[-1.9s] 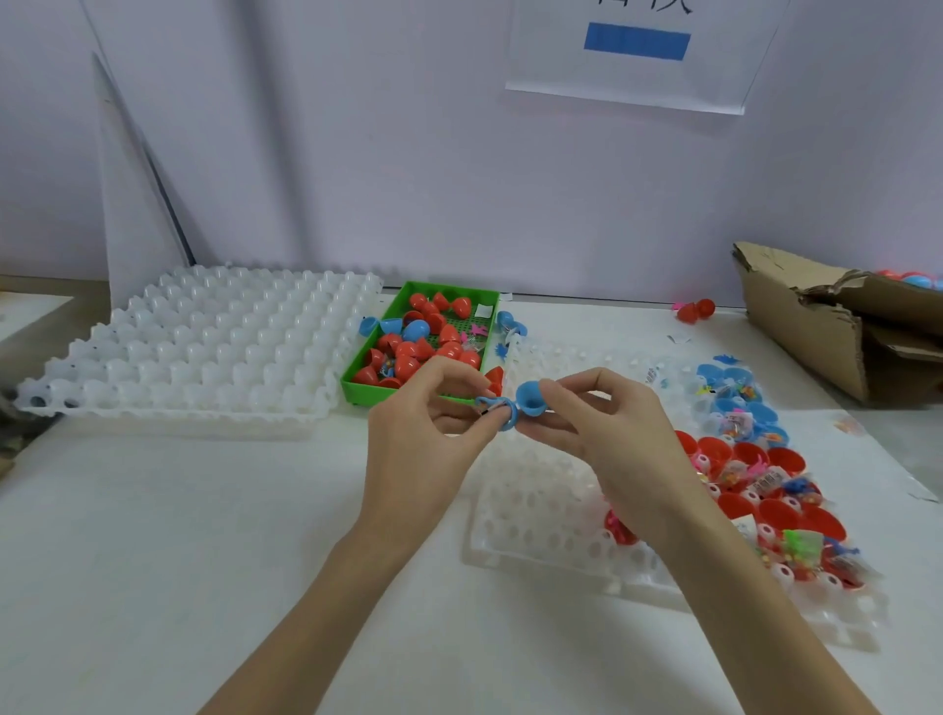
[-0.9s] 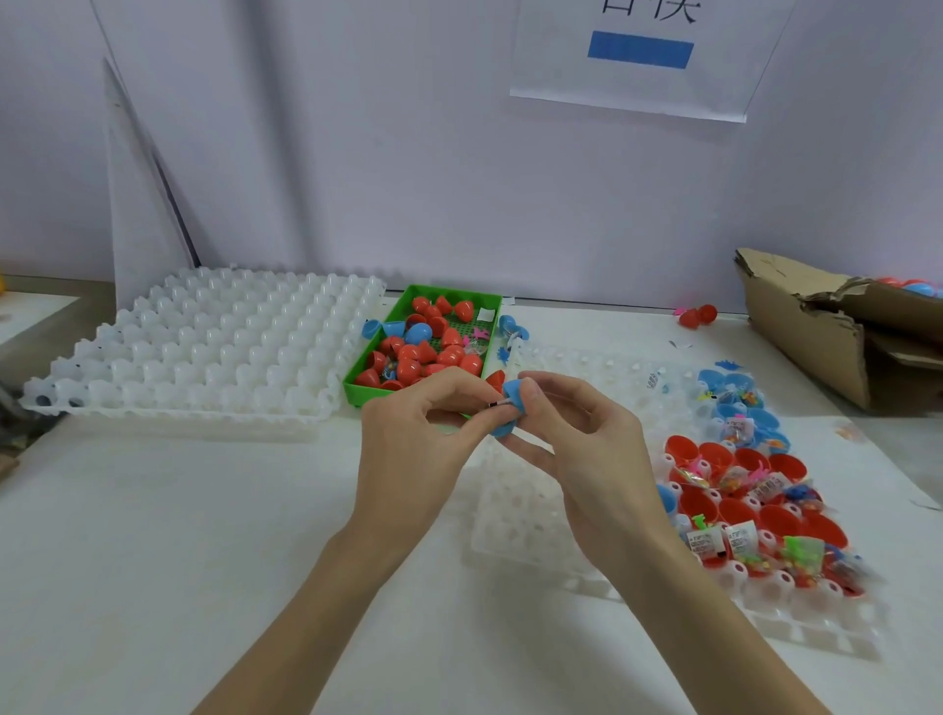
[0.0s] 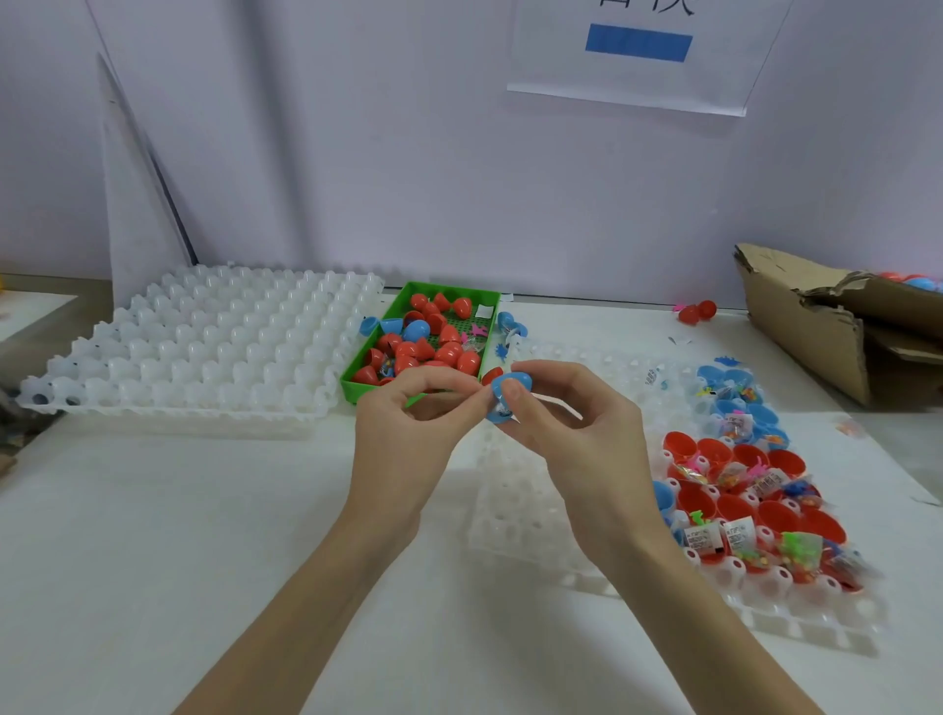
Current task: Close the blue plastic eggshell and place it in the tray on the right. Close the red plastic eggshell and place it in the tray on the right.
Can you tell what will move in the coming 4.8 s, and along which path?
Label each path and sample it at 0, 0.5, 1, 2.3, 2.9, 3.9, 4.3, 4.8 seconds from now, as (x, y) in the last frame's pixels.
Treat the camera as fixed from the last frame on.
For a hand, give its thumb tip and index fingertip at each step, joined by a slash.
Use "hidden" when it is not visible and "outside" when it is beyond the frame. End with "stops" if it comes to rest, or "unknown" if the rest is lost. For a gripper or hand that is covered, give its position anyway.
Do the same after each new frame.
blue plastic eggshell: (507, 395) (512, 380) (504, 374) (522, 398) (525, 407) (504, 396) (748, 242) hidden
left hand: (496, 390)/(481, 382) (506, 399)/(502, 353) (500, 393)/(494, 347) (502, 426)/(507, 377) (513, 431)/(516, 373) (485, 406)/(491, 368) (497, 382)/(478, 335) (496, 404)/(500, 387)
right hand: (508, 384)/(514, 370) (534, 368)/(525, 358) (523, 371)/(516, 357) (493, 402)/(519, 392) (501, 408)/(498, 411) (514, 361)/(474, 392) (763, 249)/(695, 236) (600, 452)/(605, 456)

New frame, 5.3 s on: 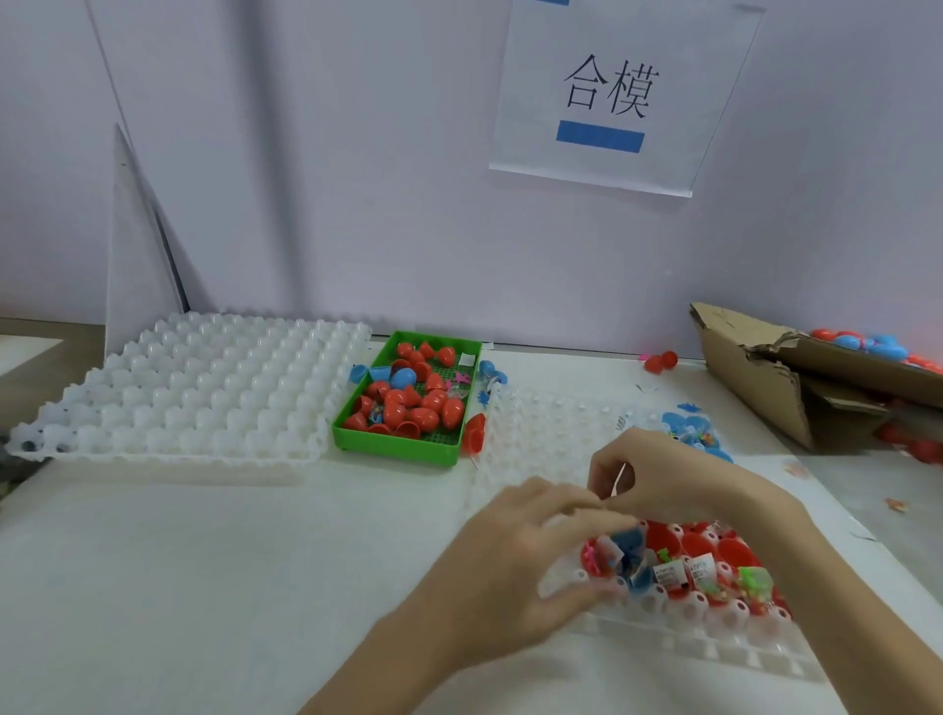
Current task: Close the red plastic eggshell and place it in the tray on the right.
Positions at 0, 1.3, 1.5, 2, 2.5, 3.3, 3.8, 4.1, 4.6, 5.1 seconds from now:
red plastic eggshell: (597, 553) (528, 462) (523, 459) (499, 436) (501, 434) (473, 450) (482, 448) (477, 446) (485, 427) (482, 422)
left hand: (615, 573)/(625, 512) (502, 457)/(513, 448) (533, 470)/(520, 444) (487, 453)/(493, 429) (479, 440)/(474, 390) (481, 446)/(468, 433) (471, 445)/(476, 430) (473, 444)/(477, 434) (480, 444)/(478, 407) (483, 439)/(477, 401)
right hand: (583, 511)/(592, 509) (541, 446)/(547, 453) (538, 447)/(542, 457) (519, 427)/(509, 422) (522, 424)/(505, 419) (485, 442)/(476, 427) (497, 427)/(490, 420) (492, 435)/(482, 418) (510, 419)/(501, 404) (508, 417)/(497, 399)

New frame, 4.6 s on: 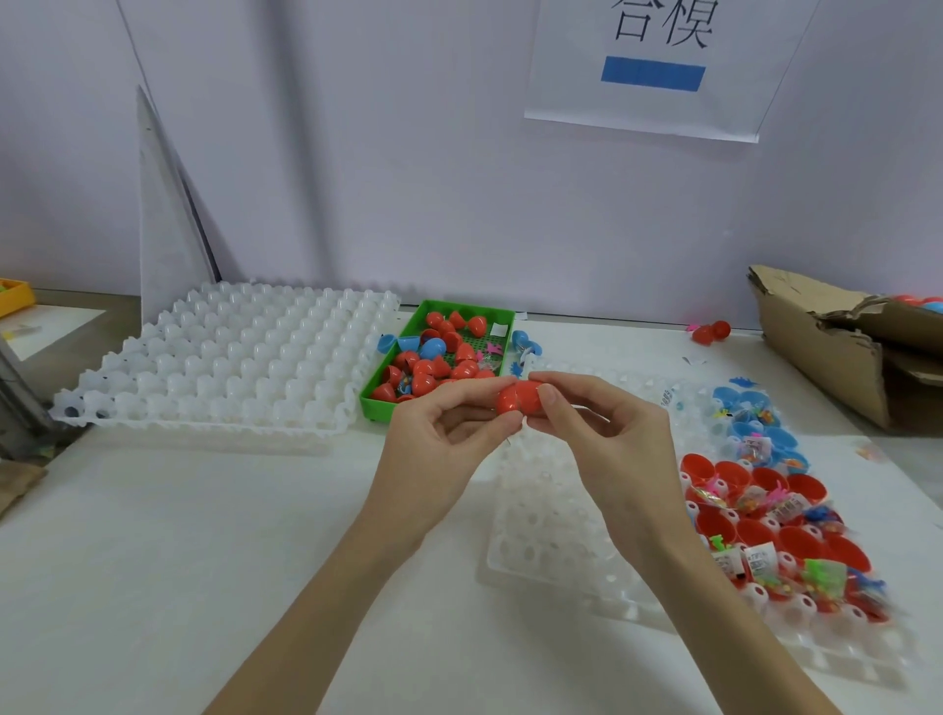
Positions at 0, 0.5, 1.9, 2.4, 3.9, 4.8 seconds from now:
left hand: (514, 418)/(512, 378) (516, 412)/(510, 371) (511, 414)/(502, 375) (508, 427)/(508, 387) (522, 428)/(505, 376) (516, 399)/(534, 363)
right hand: (547, 391)/(537, 374) (545, 389)/(533, 370) (516, 401)/(521, 362) (501, 422)/(507, 377) (516, 411)/(508, 383) (526, 394)/(484, 381)

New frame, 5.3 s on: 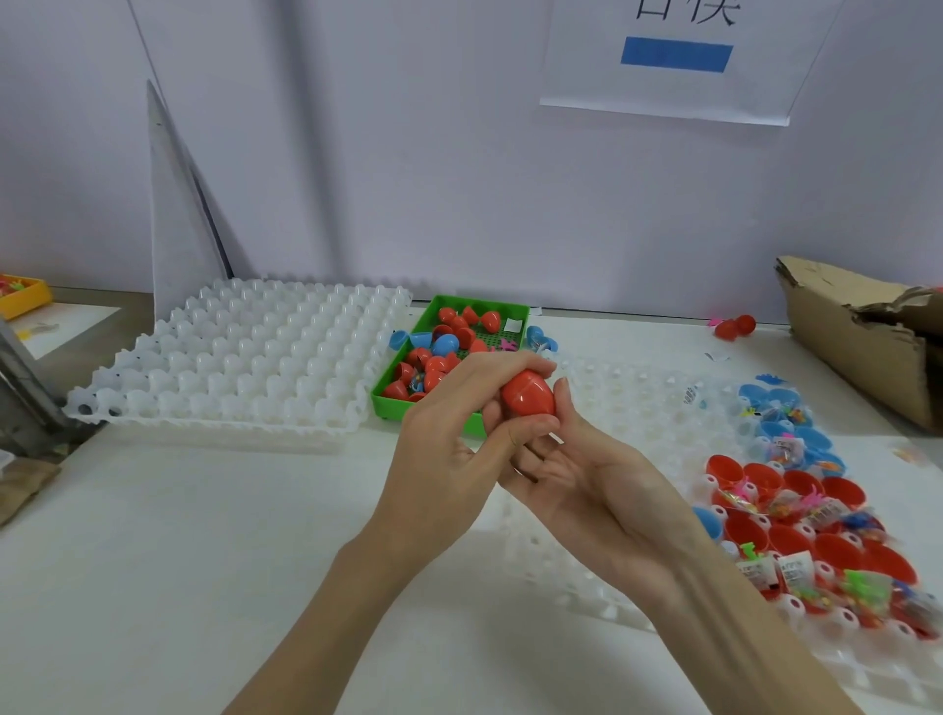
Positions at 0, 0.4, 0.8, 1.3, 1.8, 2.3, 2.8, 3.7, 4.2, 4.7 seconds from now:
red plastic eggshell: (528, 397) (525, 393) (539, 398) (925, 223) hidden hidden hidden hidden hidden hidden
red plastic eggshell: (731, 481) (731, 481) (731, 481) (731, 481) (737, 485) (685, 432) (551, 432) (508, 423) (527, 414) (522, 408)
left hand: (535, 416)/(545, 373) (537, 410)/(544, 358) (537, 421)/(537, 359) (506, 396)/(515, 376) (515, 418)/(513, 420) (572, 452)/(573, 423) (554, 435)/(547, 419) (512, 399)/(506, 399) (519, 405)/(523, 400) (518, 408)/(511, 395)
right hand: (547, 384)/(496, 390) (546, 385)/(497, 392) (573, 362)/(513, 383) (781, 265)/(740, 248) (719, 454)/(709, 452) (670, 398)/(666, 398) (562, 398)/(562, 415) (538, 397)/(518, 391) (553, 390)/(540, 380) (536, 399)/(525, 379)

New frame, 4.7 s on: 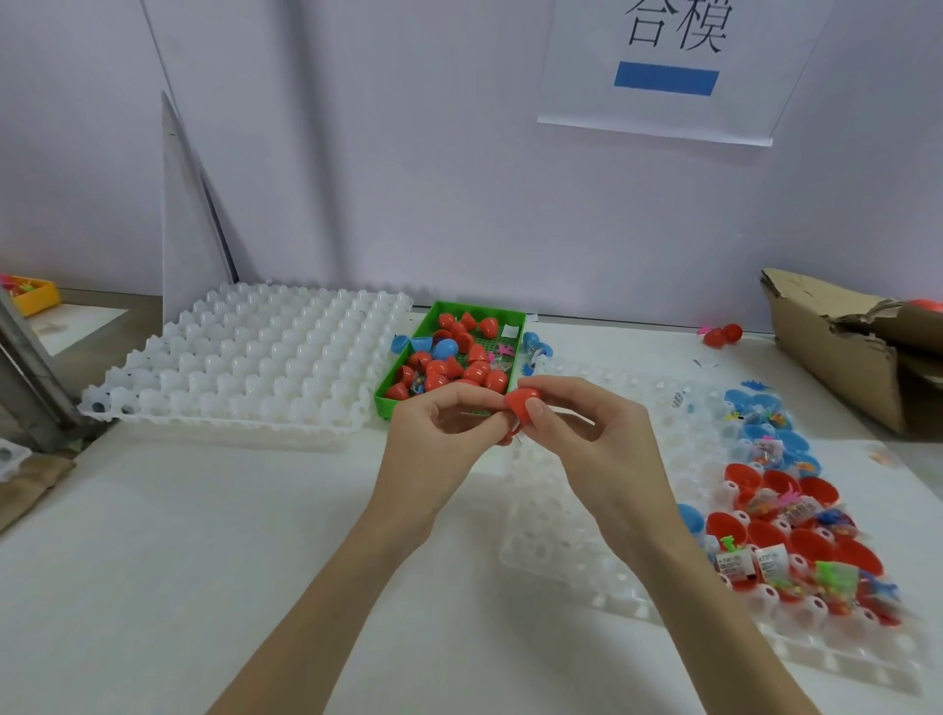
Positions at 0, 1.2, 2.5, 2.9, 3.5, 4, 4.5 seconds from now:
red plastic eggshell: (519, 408) (527, 396) (515, 390) (535, 405) (527, 415) (528, 417) (515, 392)
left hand: (515, 409)/(509, 397) (502, 402)/(518, 395) (514, 411)/(499, 375) (512, 420)/(500, 396) (512, 430)/(506, 393) (508, 432)/(504, 402) (504, 398)/(508, 364)
right hand: (531, 400)/(521, 382) (541, 393)/(533, 373) (534, 392)/(522, 369) (504, 411)/(505, 400) (500, 422)/(496, 411) (507, 422)/(503, 429) (533, 391)/(502, 384)

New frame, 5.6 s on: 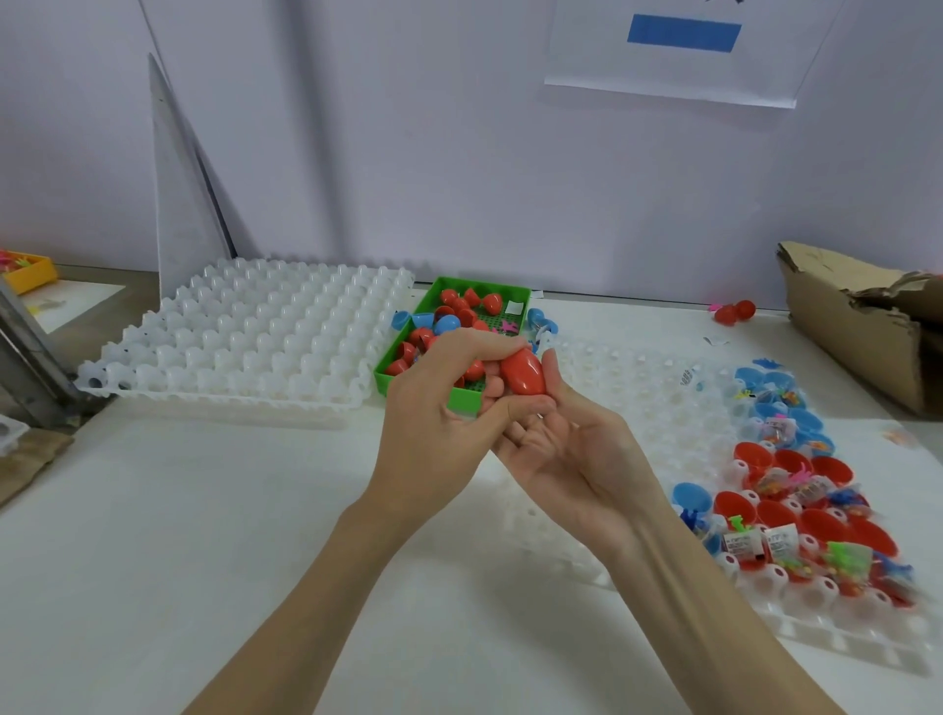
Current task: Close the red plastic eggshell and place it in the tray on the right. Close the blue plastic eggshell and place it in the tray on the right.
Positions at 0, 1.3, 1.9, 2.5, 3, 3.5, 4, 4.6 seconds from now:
red plastic eggshell: (523, 372) (814, 194) hidden hidden hidden hidden hidden hidden
blue plastic eggshell: (697, 513) (697, 513) (705, 523) (641, 436) (571, 426) (554, 401) (557, 390) (542, 394)
left hand: (537, 401)/(516, 351) (510, 370)/(492, 308) (529, 394)/(530, 393) (620, 491)/(603, 412) (564, 433)/(559, 414) (546, 413)/(539, 400) (542, 402)/(543, 382) (520, 387)/(524, 374)
right hand: (536, 356)/(490, 355) (782, 237)/(739, 208) (677, 479)/(677, 472) (626, 403)/(642, 405) (584, 404)/(594, 413) (544, 386)/(537, 388) (542, 383)/(536, 373) (542, 385)/(535, 373)

